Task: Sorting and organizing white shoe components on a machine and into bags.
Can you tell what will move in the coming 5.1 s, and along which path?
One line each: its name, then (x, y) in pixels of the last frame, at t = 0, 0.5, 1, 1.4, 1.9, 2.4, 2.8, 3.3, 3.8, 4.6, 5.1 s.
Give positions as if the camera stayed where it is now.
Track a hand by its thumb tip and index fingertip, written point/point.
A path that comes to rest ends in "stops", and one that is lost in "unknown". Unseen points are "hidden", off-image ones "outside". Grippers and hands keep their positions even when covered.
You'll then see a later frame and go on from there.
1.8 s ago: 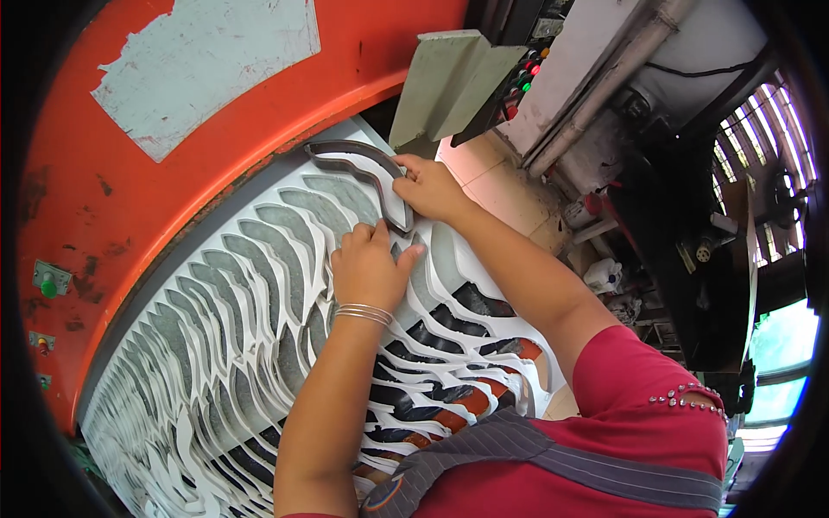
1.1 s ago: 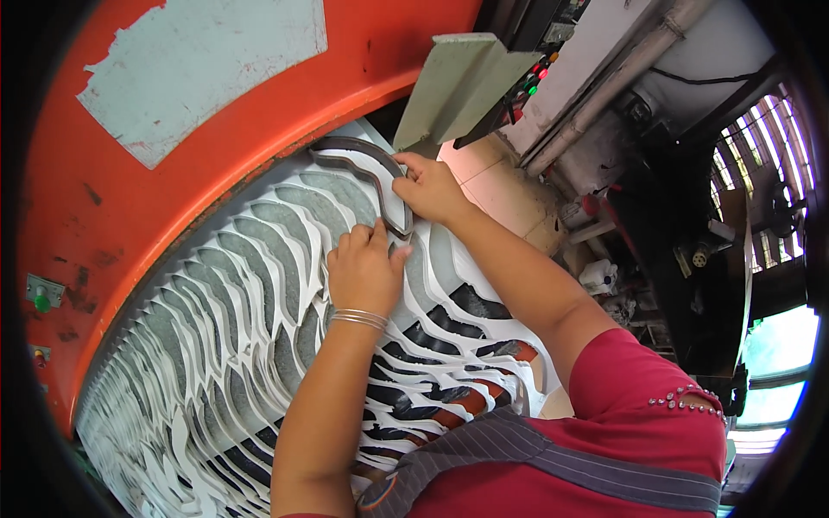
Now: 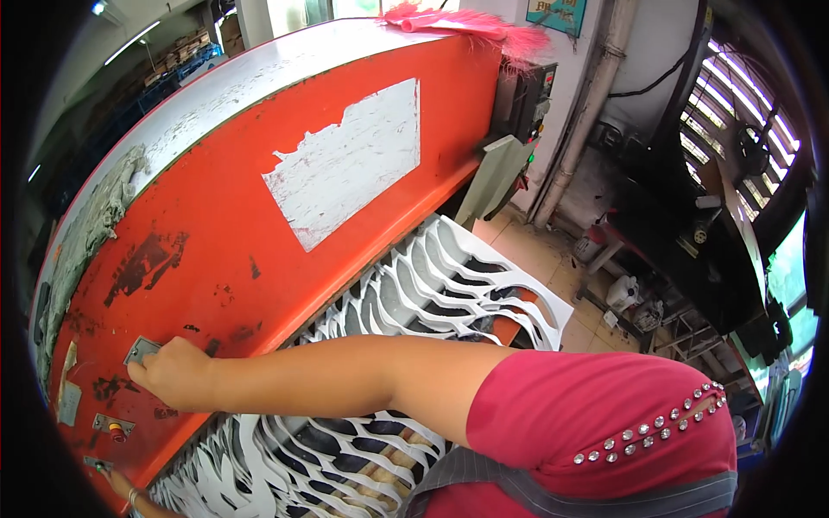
curved metal cutting die: hidden hidden hidden hidden (577, 397) (512, 515) outside hidden (104, 152) (56, 254) hidden
white sheet with curved cutouts: (363, 421) (345, 450) (329, 415) (327, 421) (278, 494) stops
right hand: (154, 440)/(136, 412) (266, 483)/(244, 461) (412, 290)/(393, 282) (408, 267)/(400, 266) (554, 412)/(498, 423) (488, 477)/(443, 468) outside outside (68, 185)/(73, 155) outside outside

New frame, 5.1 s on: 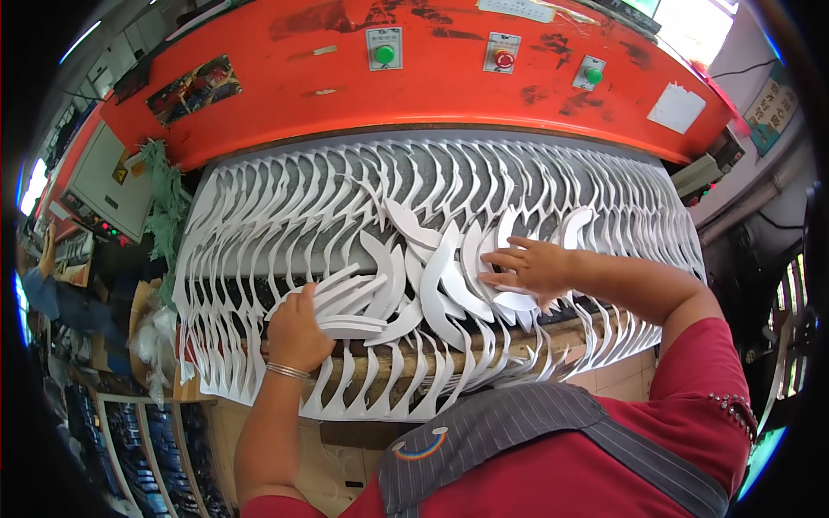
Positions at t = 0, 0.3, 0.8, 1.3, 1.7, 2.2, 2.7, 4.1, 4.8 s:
large bunch of curved white shoe pieces: (334, 306) (251, 274) (400, 265) (428, 175) (397, 181) (331, 479) outside hidden hidden
pile of curved white shoe pieces: (503, 272) (511, 271) (529, 253) (483, 203) (475, 200) (463, 199) (430, 247) hidden outside
left hand: (321, 329)/(310, 284) (271, 316)/(231, 277) (397, 280)/(376, 263) (432, 218)/(394, 199) (415, 214)/(372, 202) (328, 482)/(313, 466) outside outside outside
right hand: (543, 312)/(482, 276) (541, 303)/(503, 283) (518, 268)/(500, 247) (458, 186)/(441, 168) (431, 182)/(417, 170) (399, 188)/(383, 186) (301, 279)/(292, 282) outside outside

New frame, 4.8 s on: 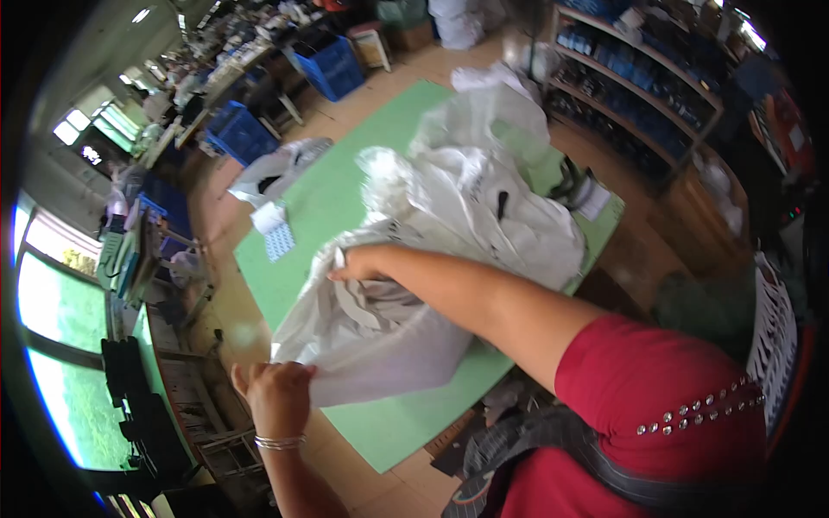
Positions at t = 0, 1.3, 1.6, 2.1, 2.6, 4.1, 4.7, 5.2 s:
white woven sack: (369, 324) (389, 319) (391, 308) (392, 317) (376, 315) hidden hidden hidden
few curved white shoe pieces: hidden hidden hidden hidden hidden (736, 459) (753, 423) (727, 452)
left hand: (317, 373)/(309, 382) (446, 401)/(430, 405) (386, 396)/(375, 401) (351, 361)/(329, 357) (253, 333)/(259, 329) (735, 437)/(741, 424) (749, 421)/(756, 407) (722, 436)/(730, 432)
right hand: (332, 278)/(348, 267) (478, 281)/(466, 281) (389, 380)/(397, 368) (449, 293)/(467, 282) (449, 248)/(468, 254) outside outside unknown

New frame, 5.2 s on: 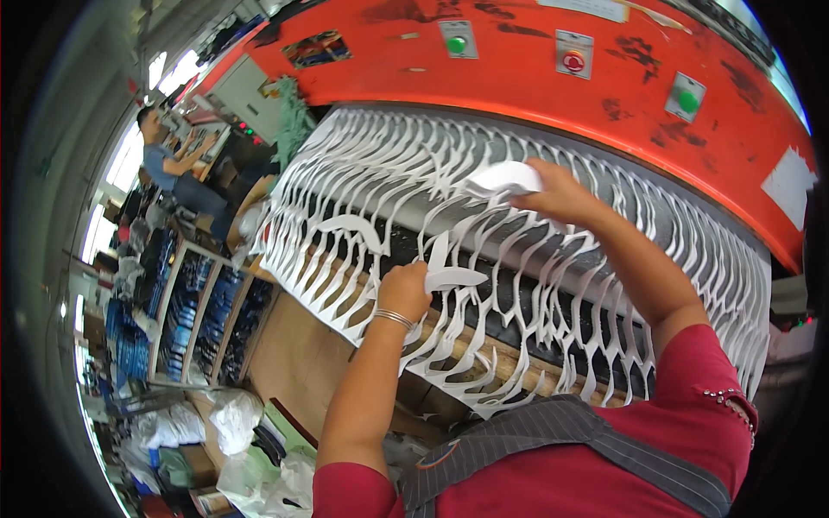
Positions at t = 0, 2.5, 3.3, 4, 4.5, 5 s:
green woven sack: (293, 127) (293, 127) (293, 127) (293, 127) (293, 127) (295, 169)
left hand: (425, 294)/(419, 279) (302, 510)/(300, 511) (391, 430)/(391, 432) (324, 396)/(322, 395) (326, 372)/(330, 373) (297, 263)/(303, 270)
right hand: (510, 205)/(514, 183) (394, 438)/(382, 415) (453, 267)/(444, 248) (315, 220)/(319, 204) (271, 205)/(273, 191) (288, 227)/(294, 225)

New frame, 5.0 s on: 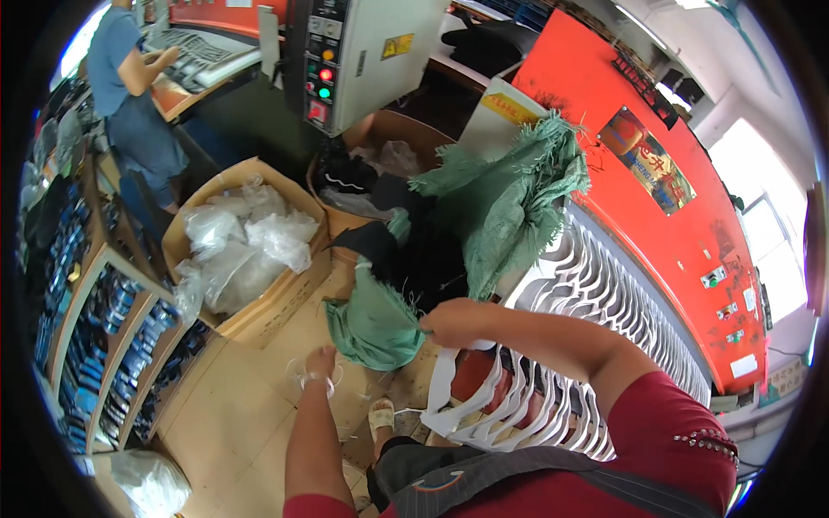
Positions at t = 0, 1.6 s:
green woven sack: (447, 246) (480, 180)
left hand: (318, 359)/(317, 365) outside
right hand: (419, 349)/(418, 340) (685, 135)/(682, 105)

